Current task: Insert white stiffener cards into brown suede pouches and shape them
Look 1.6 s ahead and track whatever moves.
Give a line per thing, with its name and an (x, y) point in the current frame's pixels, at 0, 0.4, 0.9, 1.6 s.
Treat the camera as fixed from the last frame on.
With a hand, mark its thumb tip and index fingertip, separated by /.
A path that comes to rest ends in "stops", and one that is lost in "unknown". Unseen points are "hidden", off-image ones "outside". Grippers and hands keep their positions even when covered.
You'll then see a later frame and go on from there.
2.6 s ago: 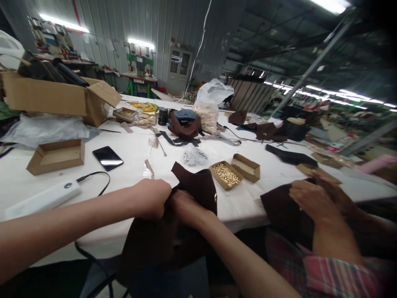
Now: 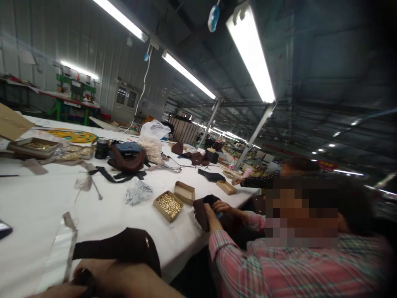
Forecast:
brown suede pouch with flap and metal ring: (118, 252) outside outside outside
right hand: outside/(86, 297) (75, 288)/(72, 289) (109, 287)/(99, 286) outside

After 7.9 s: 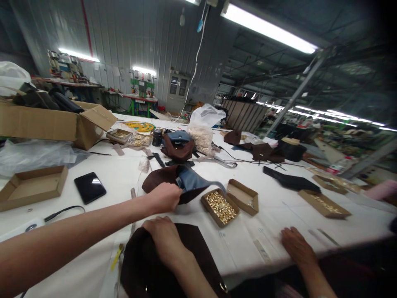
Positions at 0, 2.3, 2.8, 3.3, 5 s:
brown suede pouch with gold studs: (177, 182) (11, 229) outside (44, 269) (74, 253)
left hand: (176, 197)/(176, 198) (7, 120)/(20, 128) unknown

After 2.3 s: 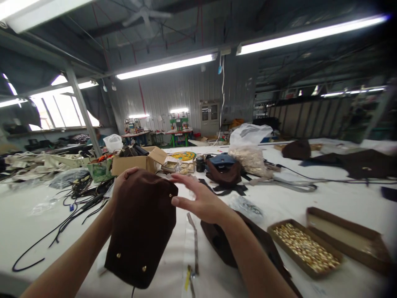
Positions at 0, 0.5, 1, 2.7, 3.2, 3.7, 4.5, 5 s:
brown suede pouch with gold studs: (141, 228) (133, 243) (162, 252) (167, 255) (165, 257) (169, 260) (169, 257) (181, 258)
right hand: (176, 198)/(174, 178) (169, 207)/(166, 199) (189, 197)/(185, 203) (191, 213)/(186, 215) (179, 211)/(177, 207) (184, 203)/(187, 218) (189, 203)/(188, 216) (206, 203)/(203, 219)

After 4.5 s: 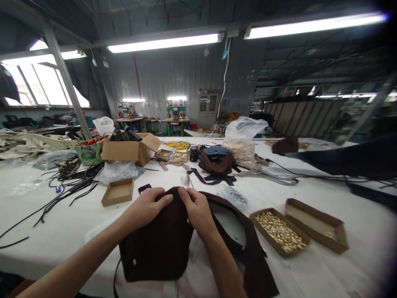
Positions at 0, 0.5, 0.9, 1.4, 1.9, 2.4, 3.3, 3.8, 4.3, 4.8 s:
brown suede pouch with gold studs: (156, 238) (168, 238) (179, 236) (186, 238) (186, 238) (185, 237) (189, 241) (183, 244) (183, 247) (182, 250)
left hand: (174, 195)/(164, 205) (192, 189)/(179, 200) (202, 190)/(188, 201) (212, 197)/(199, 206) (210, 200)/(198, 208) (211, 202)/(203, 208) (213, 220)/(217, 204) (204, 219)/(207, 207) (211, 215)/(202, 219) (206, 212)/(194, 222)
right hand: (181, 188)/(179, 201) (197, 189)/(193, 204) (216, 192)/(200, 205) (218, 200)/(210, 210) (211, 213)/(204, 204) (209, 213)/(203, 203) (217, 208)/(208, 204) (210, 219)/(202, 209) (209, 224)/(203, 211) (209, 225)/(201, 215)

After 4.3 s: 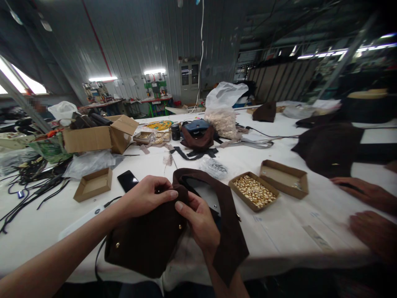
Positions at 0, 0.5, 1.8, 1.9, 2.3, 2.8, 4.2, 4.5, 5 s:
brown suede pouch with gold studs: (148, 233) (147, 236) (151, 240) (151, 240) (151, 238) (150, 239) (146, 249) stops
left hand: (179, 192)/(172, 198) (174, 191)/(163, 203) (179, 190)/(170, 201) (179, 192)/(169, 203) (176, 189)/(160, 200) (179, 187)/(165, 200) (180, 195)/(162, 209) (179, 201)/(166, 213) (173, 203)/(160, 214)
right hand: (177, 203)/(173, 189) (177, 204)/(172, 194) (181, 193)/(174, 194) (181, 192)/(173, 195) (180, 193)/(172, 198) (181, 193)/(174, 194) (175, 213)/(170, 204) (176, 213)/(171, 204) (172, 215)/(170, 205)

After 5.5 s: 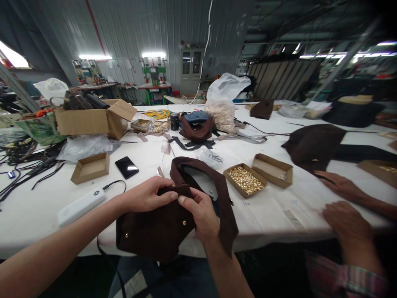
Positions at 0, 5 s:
brown suede pouch with gold studs: (155, 223) (274, 102)
right hand: (179, 197)/(175, 190) (321, 67)/(310, 69)

